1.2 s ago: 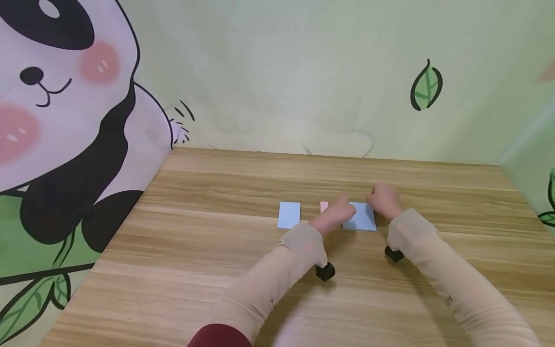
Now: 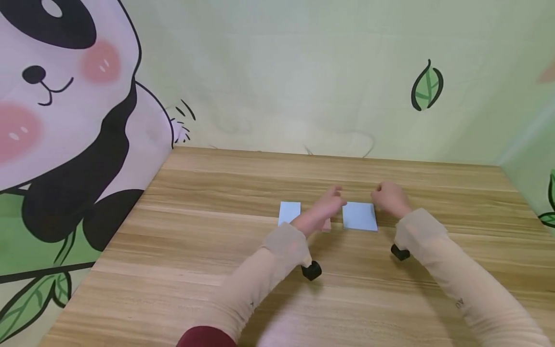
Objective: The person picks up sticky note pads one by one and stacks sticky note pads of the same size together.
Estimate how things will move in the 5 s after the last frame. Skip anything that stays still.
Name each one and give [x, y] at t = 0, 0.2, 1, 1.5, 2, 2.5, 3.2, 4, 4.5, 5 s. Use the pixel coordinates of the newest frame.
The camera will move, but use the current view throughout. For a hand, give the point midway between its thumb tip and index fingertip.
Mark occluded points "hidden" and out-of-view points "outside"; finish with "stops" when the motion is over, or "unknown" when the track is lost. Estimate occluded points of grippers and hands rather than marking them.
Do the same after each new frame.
left hand: [336, 192] [332, 190] [312, 202] [311, 216] [319, 202] [337, 200] unknown
right hand: [366, 196] [367, 195] [357, 204] [346, 216] [349, 208] [356, 199] stops

